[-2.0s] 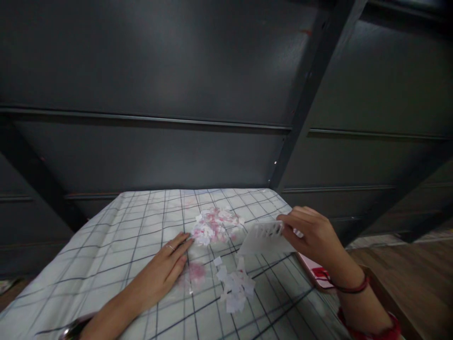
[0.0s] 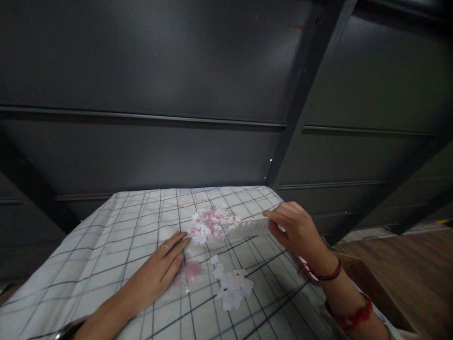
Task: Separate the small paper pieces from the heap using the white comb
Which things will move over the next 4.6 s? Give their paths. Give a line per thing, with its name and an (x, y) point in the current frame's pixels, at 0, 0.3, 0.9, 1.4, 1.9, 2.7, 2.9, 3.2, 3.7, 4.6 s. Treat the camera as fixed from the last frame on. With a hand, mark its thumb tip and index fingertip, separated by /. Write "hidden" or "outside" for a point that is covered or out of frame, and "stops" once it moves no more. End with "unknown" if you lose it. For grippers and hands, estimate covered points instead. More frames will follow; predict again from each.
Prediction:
white plastic comb: (251, 228) (249, 233) (238, 243) (248, 226) (227, 235) (226, 240) (222, 243) (229, 243) (231, 246) (227, 251)
small white paper piece: hidden hidden hidden hidden hidden hidden hidden (207, 253) (211, 260) (208, 266)
right hand: (273, 221)/(264, 222) (271, 222)/(261, 222) (264, 230)/(253, 230) (271, 219)/(261, 218) (248, 232)/(236, 227) (246, 235)/(234, 229) (241, 237)/(229, 233) (251, 234)/(241, 229) (256, 235)/(245, 232) (251, 243)/(237, 237)

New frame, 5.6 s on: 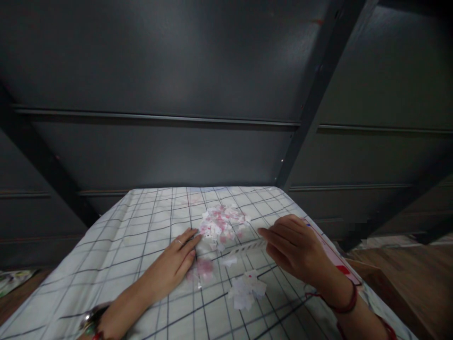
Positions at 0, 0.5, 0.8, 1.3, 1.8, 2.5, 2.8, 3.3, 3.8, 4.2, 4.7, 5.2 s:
small white paper piece: (230, 261) (235, 263) (235, 268) (235, 268) hidden hidden hidden hidden hidden hidden hidden hidden
left hand: (195, 252)/(202, 236) (195, 253)/(202, 236) (194, 253)/(202, 237) (195, 253)/(203, 236) (194, 252)/(203, 236) (194, 252)/(202, 236) (194, 252)/(202, 236) (194, 253)/(202, 236) (193, 254)/(202, 237) (196, 259)/(209, 248) stops

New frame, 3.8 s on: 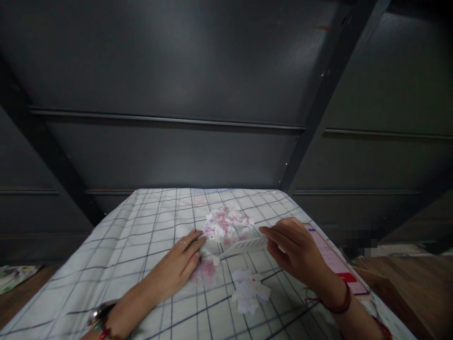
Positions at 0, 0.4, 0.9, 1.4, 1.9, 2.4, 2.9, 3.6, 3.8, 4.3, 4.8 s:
white plastic comb: (245, 246) (245, 249) (245, 251) (249, 245) (252, 244) (248, 246) (252, 244) (258, 249) (257, 244) (250, 235) (253, 242)
small white paper piece: (215, 261) (215, 265) (218, 265) (223, 257) (225, 258) (226, 258) (227, 258) (235, 270) (235, 270) hidden hidden
left hand: (198, 255)/(207, 238) (201, 260)/(214, 249) (201, 261)/(214, 251) (202, 261)/(215, 251) (210, 268)/(221, 262) (218, 281)/(230, 266) (214, 276)/(227, 265) (198, 251)/(207, 244) (194, 244)/(200, 237) (194, 246)/(197, 239) (191, 245)/(194, 237)
right hand: (270, 239)/(258, 234) (268, 240)/(257, 236) (269, 241)/(257, 237) (272, 236)/(262, 232) (274, 235)/(265, 233) (271, 235)/(261, 233) (275, 234)/(265, 233) (280, 235)/(268, 235) (282, 235)/(271, 234) (274, 230)/(265, 226) (276, 235)/(266, 233)

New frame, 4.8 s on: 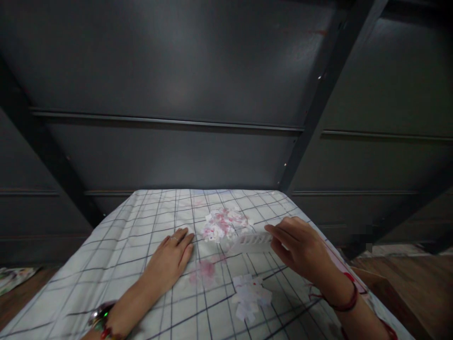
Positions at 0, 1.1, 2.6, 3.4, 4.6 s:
white plastic comb: (252, 242) (259, 235) (246, 251) (246, 240) (236, 241)
right hand: (274, 234)/(265, 233) (281, 227)/(274, 226) (271, 237)/(261, 236) (270, 235)/(258, 228) (258, 241)/(247, 235)

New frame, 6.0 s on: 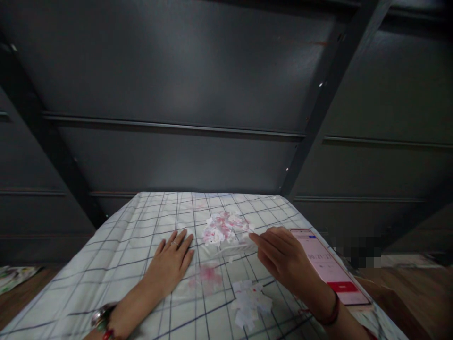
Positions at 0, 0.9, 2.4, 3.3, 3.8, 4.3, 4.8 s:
white plastic comb: (237, 247) (240, 247) (240, 242) (252, 245) (250, 247) (249, 242) (246, 248)
small white paper piece: hidden hidden (224, 251) (226, 261) stops
right hand: (261, 245)/(249, 238) (264, 243)/(252, 235) (263, 239)/(254, 233) (273, 238)/(264, 235) (273, 238)/(263, 235) (273, 236)/(263, 232) (269, 240)/(257, 235)

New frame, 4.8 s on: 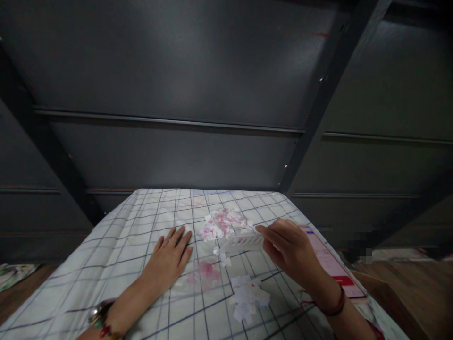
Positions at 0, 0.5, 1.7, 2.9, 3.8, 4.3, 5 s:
white plastic comb: (243, 244) (240, 242) (245, 246) (260, 231) (244, 243) (236, 250) (235, 238)
left hand: (190, 248)/(191, 234) (193, 248)/(198, 235) (194, 245)/(200, 238) (192, 245)/(195, 239) stops
right hand: (266, 236)/(255, 231) (263, 236)/(253, 230) (272, 236)/(262, 237) (282, 226)/(273, 223) (269, 235)/(258, 232) (261, 241)/(249, 235) (259, 240)/(248, 233)

